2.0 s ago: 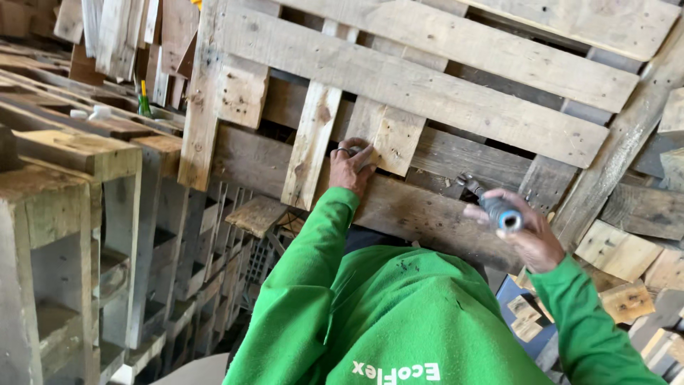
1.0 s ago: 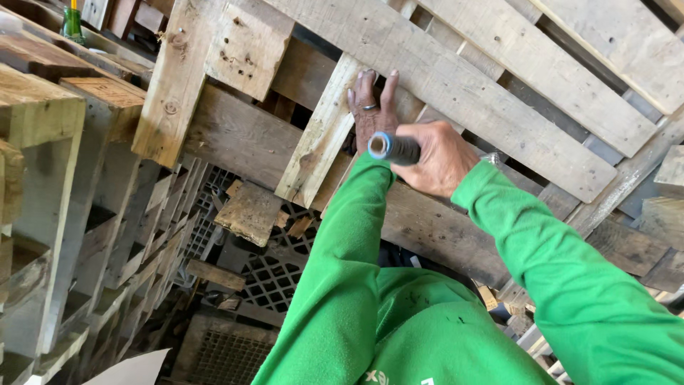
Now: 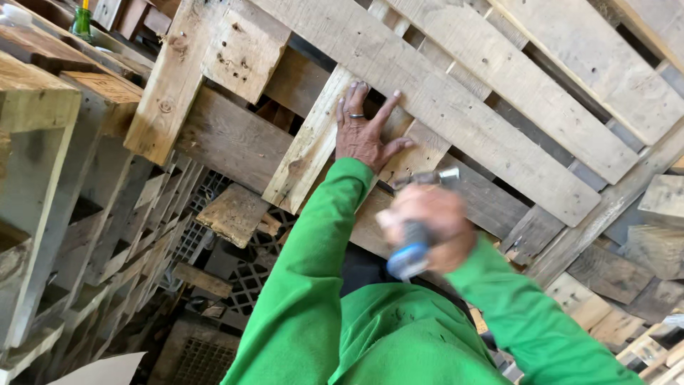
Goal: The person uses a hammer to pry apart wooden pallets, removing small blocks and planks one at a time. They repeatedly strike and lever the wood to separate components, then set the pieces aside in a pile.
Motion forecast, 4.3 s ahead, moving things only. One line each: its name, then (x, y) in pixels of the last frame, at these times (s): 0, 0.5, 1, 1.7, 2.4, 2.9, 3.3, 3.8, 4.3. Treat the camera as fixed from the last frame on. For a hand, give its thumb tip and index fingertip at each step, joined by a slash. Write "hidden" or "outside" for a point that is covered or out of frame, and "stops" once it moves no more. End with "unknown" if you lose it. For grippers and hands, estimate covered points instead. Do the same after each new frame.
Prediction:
claw hammer with blue-tipped handle: (419, 214) (375, 231) (411, 218) (444, 153) (265, 107) (306, 57) (546, 135) (491, 285) (415, 283)
left hand: (414, 142)/(398, 91) (416, 149)/(406, 93) (413, 146)/(409, 94) (217, 56)/(186, 43) (240, 24)/(195, 2) (238, 31)/(197, 10) (242, 43)/(198, 13) (315, 102)/(319, 66) (377, 194)/(376, 135)
right hand: (392, 221)/(401, 219) (343, 275)/(350, 270) (412, 228)/(425, 221) (419, 133)/(431, 135) (202, 137)/(184, 129) (204, 46)/(210, 29) (573, 93)/(556, 108) (475, 282)/(490, 288) (414, 324)/(411, 303)

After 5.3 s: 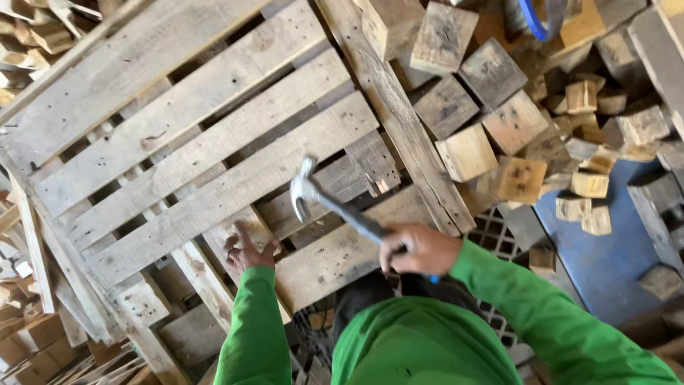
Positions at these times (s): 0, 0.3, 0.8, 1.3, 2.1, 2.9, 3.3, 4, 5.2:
claw hammer with blue-tipped handle: (358, 219) (324, 100) (363, 139) stops
pale wooden block: (466, 153) (466, 153) (471, 153) (408, 230) (414, 250) (392, 241) (396, 241) (386, 252) (403, 244)
slatted wooden pallet deck: (192, 134) (192, 134) (192, 134) (196, 145) (241, 145) (206, 140) (205, 145) (216, 153) (229, 156)
left hand: (279, 240)/(232, 218) (280, 242)/(232, 223) (296, 225)/(265, 197) (307, 187)/(274, 136) (312, 235)/(284, 186) (273, 234)/(247, 182) (288, 230)/(254, 178) (310, 232)/(283, 182) (359, 244)/(408, 216)
right hand: (394, 270)/(389, 270) (367, 158)/(368, 121) (460, 177)/(503, 149) (396, 255)/(434, 219) (391, 265)/(429, 234) (373, 270)/(407, 243) (377, 270)/(410, 241) (377, 281)/(406, 242) (371, 255)/(416, 231)

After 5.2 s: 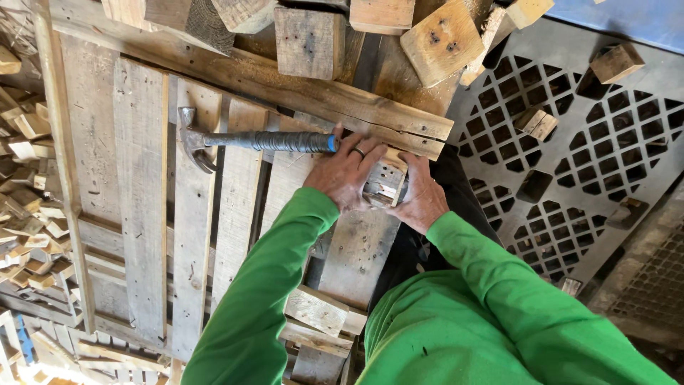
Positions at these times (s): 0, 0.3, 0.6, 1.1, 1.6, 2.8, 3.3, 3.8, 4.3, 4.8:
pale wooden block: (391, 180) (392, 178) (401, 163) (404, 158) hidden hidden hidden hidden hidden hidden
orange-tinted wooden block: (382, 14) (382, 14) (382, 14) (382, 14) outside (364, 187) (139, 165) outside (32, 61) (37, 57)
slatted wooden pallet deck: (212, 219) (214, 220) (212, 238) (218, 238) (218, 238) (218, 238) (218, 238) (239, 242) (246, 239) (235, 236)
left hand: (361, 207)/(379, 148) (372, 208)/(383, 147) (377, 190)/(392, 129) (368, 174)/(397, 123) (371, 206)/(354, 189) (413, 202)/(353, 174) (280, 186)/(197, 142) (62, 101)/(95, 123) (79, 116)/(112, 138) (80, 113)/(112, 135)
right hand: (382, 207)/(402, 154) (381, 209)/(407, 153) (395, 192)/(414, 136) (415, 39)/outside outside (420, 194)/(418, 176) (206, 137)/(187, 114) outside (52, 40)/(75, 31) (69, 28)/(78, 38)

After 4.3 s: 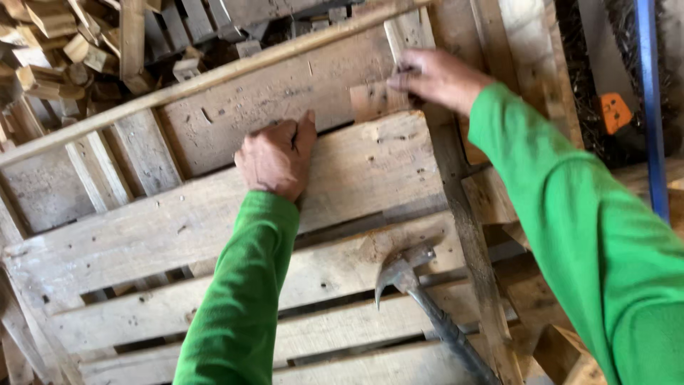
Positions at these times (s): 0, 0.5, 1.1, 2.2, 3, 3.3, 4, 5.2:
slatted wooden pallet deck: (262, 289) (261, 283) (257, 283) (250, 298) (250, 298) (281, 277) (281, 276) (246, 295)
left hand: (311, 117)/(300, 145) (313, 114)/(302, 143) (373, 111)/(365, 91) (379, 232)/(359, 203) (414, 338)/(402, 315) (407, 347)/(404, 328) (408, 356)/(402, 335) outside/(439, 349)
right hand: (382, 75)/(392, 79) (398, 82)/(385, 82) (340, 85)/(361, 86) (514, 274)/(498, 253) (474, 379)/(441, 361) (464, 371)/(437, 352) (455, 367)/(430, 350) (462, 338)/(457, 325)

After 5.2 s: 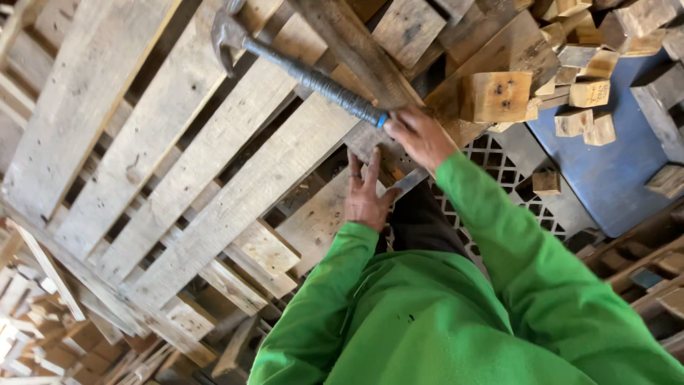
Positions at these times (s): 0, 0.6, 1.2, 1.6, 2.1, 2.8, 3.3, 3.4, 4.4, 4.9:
claw hammer with blue-tipped handle: (299, 75) (299, 75) (299, 75) (299, 75) (299, 75) (299, 75) (299, 75) (299, 75) (299, 75) (303, 56)
pale wooden block: (393, 171) (390, 170) hidden hidden hidden hidden hidden hidden (379, 154) (379, 154)
handful of nails: hidden hidden hidden hidden hidden outside outside outside (325, 168) (286, 137)
left hand: (401, 192)/(373, 148) (399, 186)/(380, 143) (386, 80)/(361, 54) outside outside outside outside outside (319, 138)/(338, 160) (292, 120)/(300, 121)
right hand: (388, 126)/(389, 123) (372, 116)/(379, 117) (466, 54)/(451, 49) outside outside outside outside outside (355, 150)/(361, 146) (314, 100)/(327, 55)

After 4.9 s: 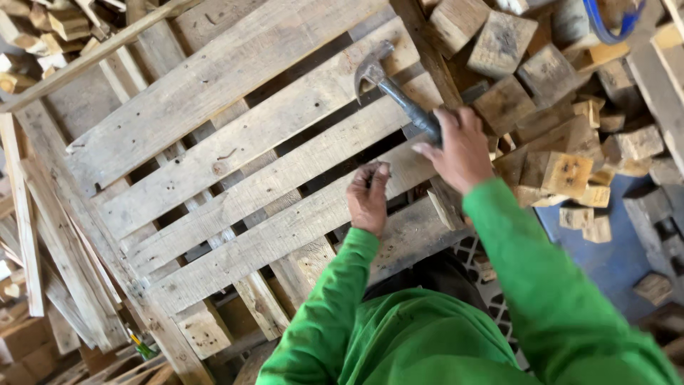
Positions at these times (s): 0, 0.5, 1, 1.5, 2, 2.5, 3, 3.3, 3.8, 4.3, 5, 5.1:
claw hammer with blue-tipped handle: (417, 115) (511, 232) (481, 289) (513, 297) (524, 285) (520, 303) (513, 306) (486, 303) (493, 308) (533, 289) (595, 276) outside
handful of nails: (371, 176) (384, 187) (439, 202) (444, 206) (449, 207) (430, 179) hidden hidden hidden (424, 144) (430, 145) (430, 148)
left hand: (384, 164)/(385, 167) (402, 182)/(402, 181) (455, 203)/(455, 196) (455, 205)/(460, 198) (457, 205)/(466, 200) (443, 179)/(445, 157) (466, 198)/(458, 192) (457, 210)/(455, 204) (477, 189)/(465, 179) (432, 136)/(431, 128) (439, 141)/(435, 124) (441, 140)/(438, 133)
right hand: (408, 152)/(431, 119) (485, 253)/(492, 262) (459, 309)/(456, 313) (482, 316)/(480, 318) (494, 295)/(492, 302) (495, 322)/(487, 327) (503, 310)/(484, 329) (488, 299)/(475, 309) (486, 299)/(464, 312) (497, 295)/(501, 284) (556, 292)/(533, 302) outside/(639, 350)

